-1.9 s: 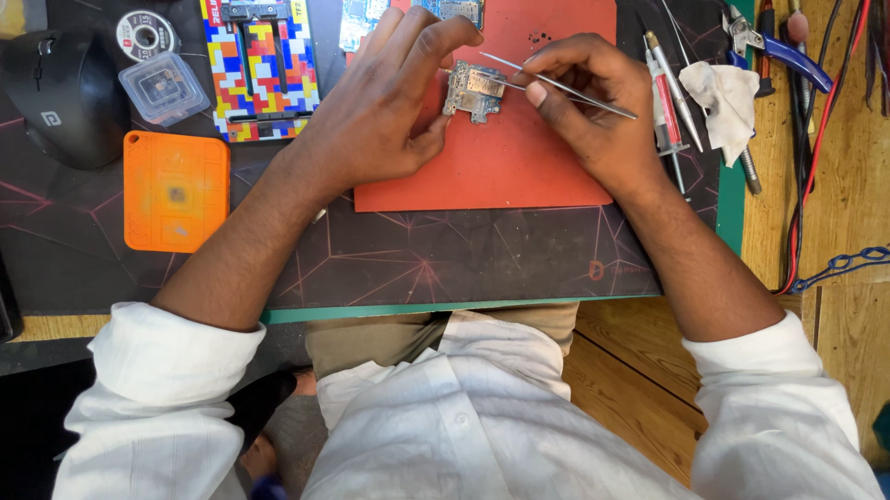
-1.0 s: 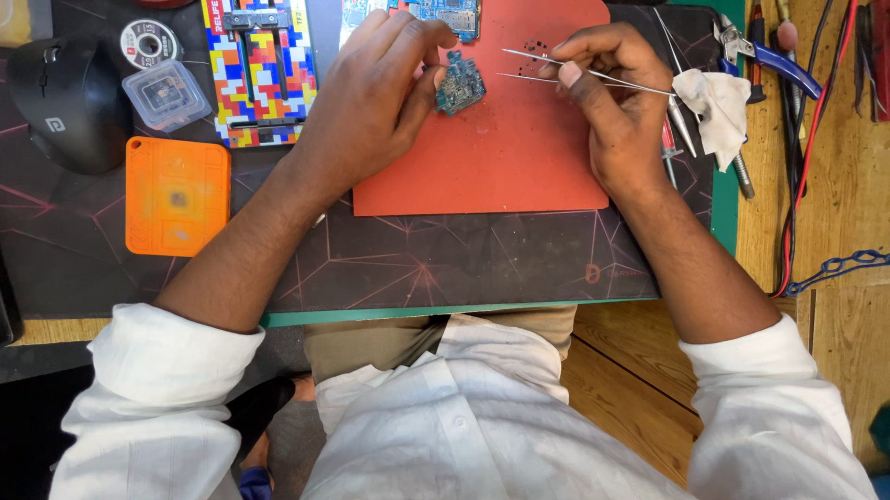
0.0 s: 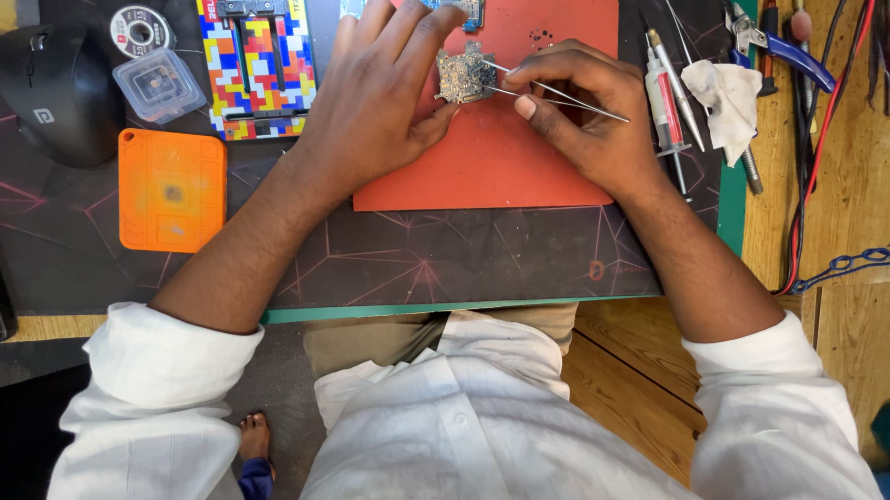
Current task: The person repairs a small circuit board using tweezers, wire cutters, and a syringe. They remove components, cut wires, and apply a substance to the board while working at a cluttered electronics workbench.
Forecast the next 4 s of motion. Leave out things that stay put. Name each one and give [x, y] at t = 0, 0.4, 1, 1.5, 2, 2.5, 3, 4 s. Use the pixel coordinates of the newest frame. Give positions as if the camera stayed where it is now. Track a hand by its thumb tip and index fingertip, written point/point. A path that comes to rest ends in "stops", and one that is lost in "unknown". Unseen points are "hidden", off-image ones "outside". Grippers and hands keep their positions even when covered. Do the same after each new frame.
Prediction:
left hand: [442, 111]/[452, 24] [444, 109]/[456, 5] [445, 109]/[458, 14] [438, 106]/[456, 13] [427, 84]/[459, 15] [429, 85]/[458, 23] [434, 99]/[440, 19] [430, 104]/[431, 55]
right hand: [519, 103]/[517, 78] [521, 103]/[513, 79] [524, 97]/[517, 75] [523, 99]/[519, 84] [535, 95]/[534, 87] [529, 101]/[521, 94] [528, 105]/[522, 96] [543, 87]/[538, 82]

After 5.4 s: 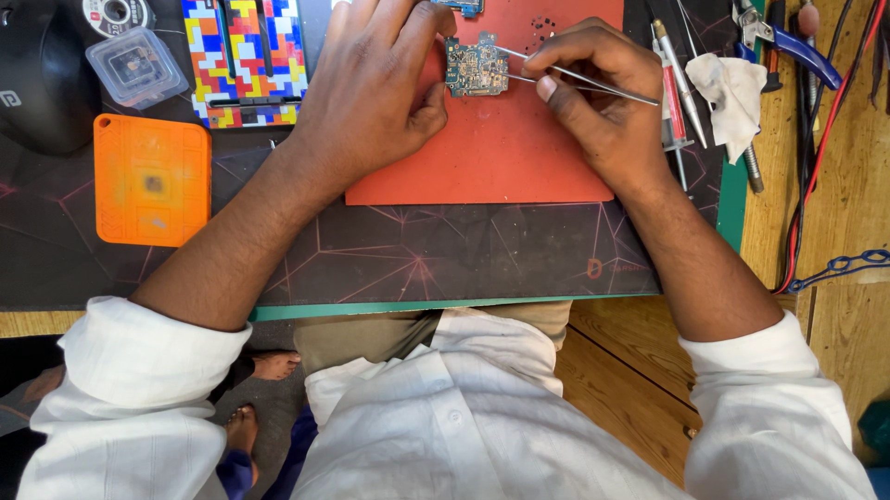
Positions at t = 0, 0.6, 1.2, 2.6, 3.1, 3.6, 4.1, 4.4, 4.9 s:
metal tweezers: [584, 79] [584, 78] [580, 83] [605, 67] [603, 63] [605, 53] [606, 59] [598, 67] [597, 67]
small blue circuit board: [477, 68] [477, 68] [474, 73] [489, 57] [492, 58] [490, 63] stops
left hand: [427, 92]/[437, 40] [426, 93]/[434, 38] [432, 99]/[439, 33] [445, 82]/[460, 6] [453, 84]/[460, 16] [453, 84]/[466, 14] [465, 101]/[468, 34] [468, 96]/[475, 14] [464, 97]/[476, 24]
right hand: [544, 80]/[545, 75] [547, 80]/[544, 72] [543, 86]/[541, 75] [564, 74]/[558, 56] [563, 74]/[558, 55] [566, 60]/[562, 36] [563, 65]/[565, 41] [558, 71]/[554, 58] [559, 68]/[550, 54]

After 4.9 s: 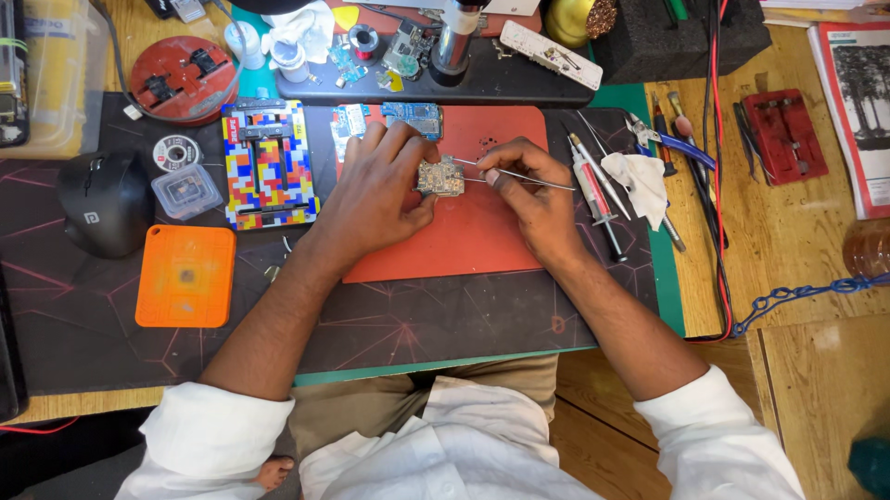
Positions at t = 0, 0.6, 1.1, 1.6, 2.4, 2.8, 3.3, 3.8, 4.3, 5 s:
metal tweezers: [517, 175] [518, 178] [519, 178] [521, 183] [517, 186] [517, 186] [519, 185] [524, 183] [524, 181] [506, 195]
left hand: [430, 203]/[432, 158] [432, 205]/[435, 162] [432, 207]/[436, 162] [416, 207]/[440, 143] [413, 207]/[441, 127] [414, 207]/[441, 129] [409, 209]/[440, 129] stops
right hand: [493, 178]/[485, 170] [491, 182]/[486, 174] [492, 181]/[487, 174] [493, 187]/[486, 181] [486, 191]/[478, 185] [484, 189]/[477, 185] [491, 193]/[482, 188] [498, 191]/[488, 185] [497, 191]/[486, 186] [474, 201]/[464, 193]

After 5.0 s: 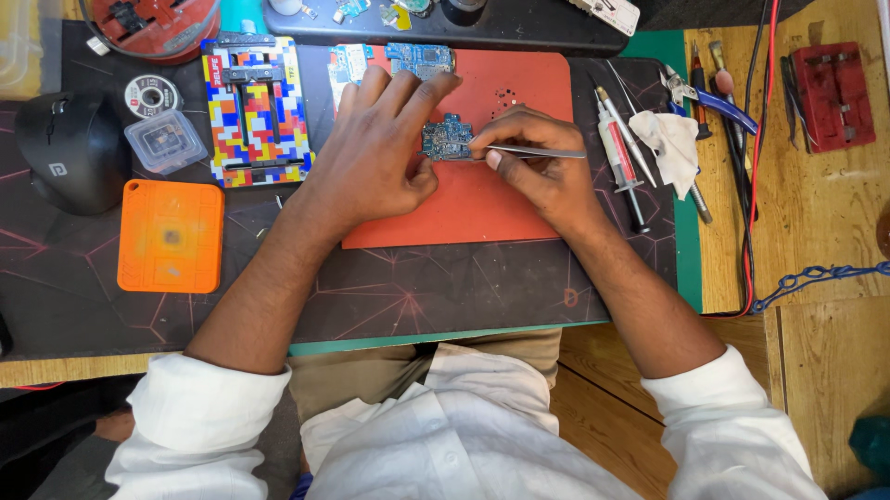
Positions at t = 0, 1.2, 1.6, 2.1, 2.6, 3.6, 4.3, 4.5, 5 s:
metal tweezers: [526, 151] [550, 122] [559, 118] [561, 113] [570, 109] [579, 98] [570, 108] stops
small blue circuit board: [448, 139] [428, 64] stops
notched circuit board with metal shield: [348, 68] hidden [360, 79] [370, 87] [432, 160] [461, 149] [459, 127] [457, 158] [452, 166]
left hand: [415, 166]/[451, 71] [414, 98]/outside [364, 113]/[357, 9] [374, 123]/[348, 16] [418, 180]/[423, 97] [432, 163]/[449, 103] [430, 142]/[448, 93] [433, 167]/[453, 118] [438, 191]/[433, 144]
right hand: [489, 157]/[478, 147] [524, 127]/[519, 114] [532, 121]/[529, 105] [535, 117]/[531, 97] [543, 111]/[541, 90] [551, 111]/[557, 75] [547, 117]/[543, 89] stops

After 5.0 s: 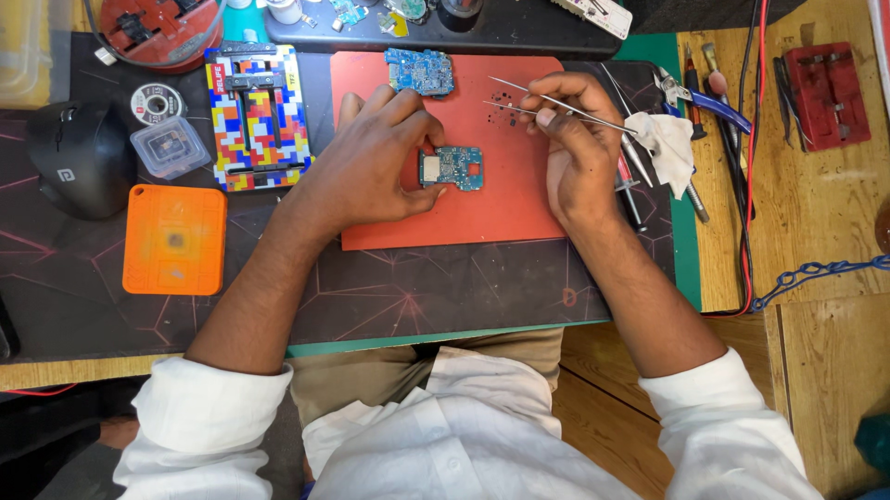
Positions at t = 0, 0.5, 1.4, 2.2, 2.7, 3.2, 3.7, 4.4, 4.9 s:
metal tweezers: [565, 107] [561, 109] [516, 97] [714, 94] [687, 109] [662, 122] stops
notched circuit board with metal shield: [451, 168] [451, 161] [456, 198] [453, 189] [453, 188] [459, 190] [449, 177] [444, 159] [450, 157]
blue-handled wire cutters: [699, 101] [699, 101] [699, 101] [699, 101] [711, 105] [748, 89] [854, 89] [585, 184] [512, 169]
left hand: [438, 194]/[433, 148] [435, 183]/[436, 135] [447, 193]/[452, 171] [422, 186]/[449, 157] [454, 226]/[445, 154] [445, 230]/[458, 153] [437, 214]/[460, 125] [446, 197]/[442, 137] [445, 191]/[446, 144]
right hand: [546, 118]/[541, 90] [545, 122]/[538, 91] [513, 113]/[502, 88] [702, 128]/[723, 97] [704, 123]/[714, 99] [719, 95]/[740, 82] [822, 89]/[857, 67] [559, 201]/[549, 151] [505, 187]/[509, 138]

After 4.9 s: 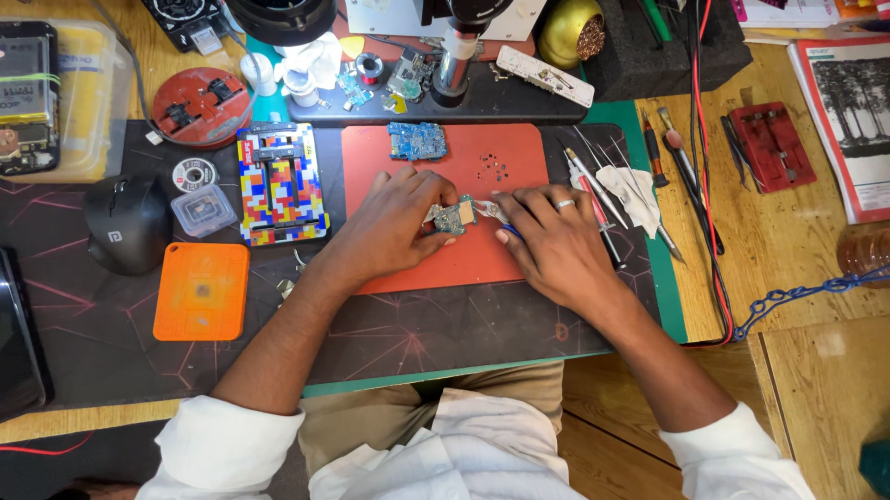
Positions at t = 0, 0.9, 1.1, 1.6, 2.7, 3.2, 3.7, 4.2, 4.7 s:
notched circuit board with metal shield: [452, 215] [455, 218] [455, 217] [437, 216] stops
blue-handled wire cutters: [503, 218] [502, 221] [495, 231] [495, 225] [474, 214] stops
left hand: [449, 244]/[448, 204] [450, 244]/[451, 206] [451, 238]/[452, 205] [422, 212]/[441, 189] [446, 225]/[439, 197] stops
right hand: [501, 237]/[501, 197] [496, 234]/[502, 203] [494, 244]/[497, 213] [487, 239]/[494, 199] [473, 231]/[478, 192] [473, 227]/[477, 190] [468, 227]/[477, 190] [470, 224]/[478, 190] [468, 219]/[472, 182]

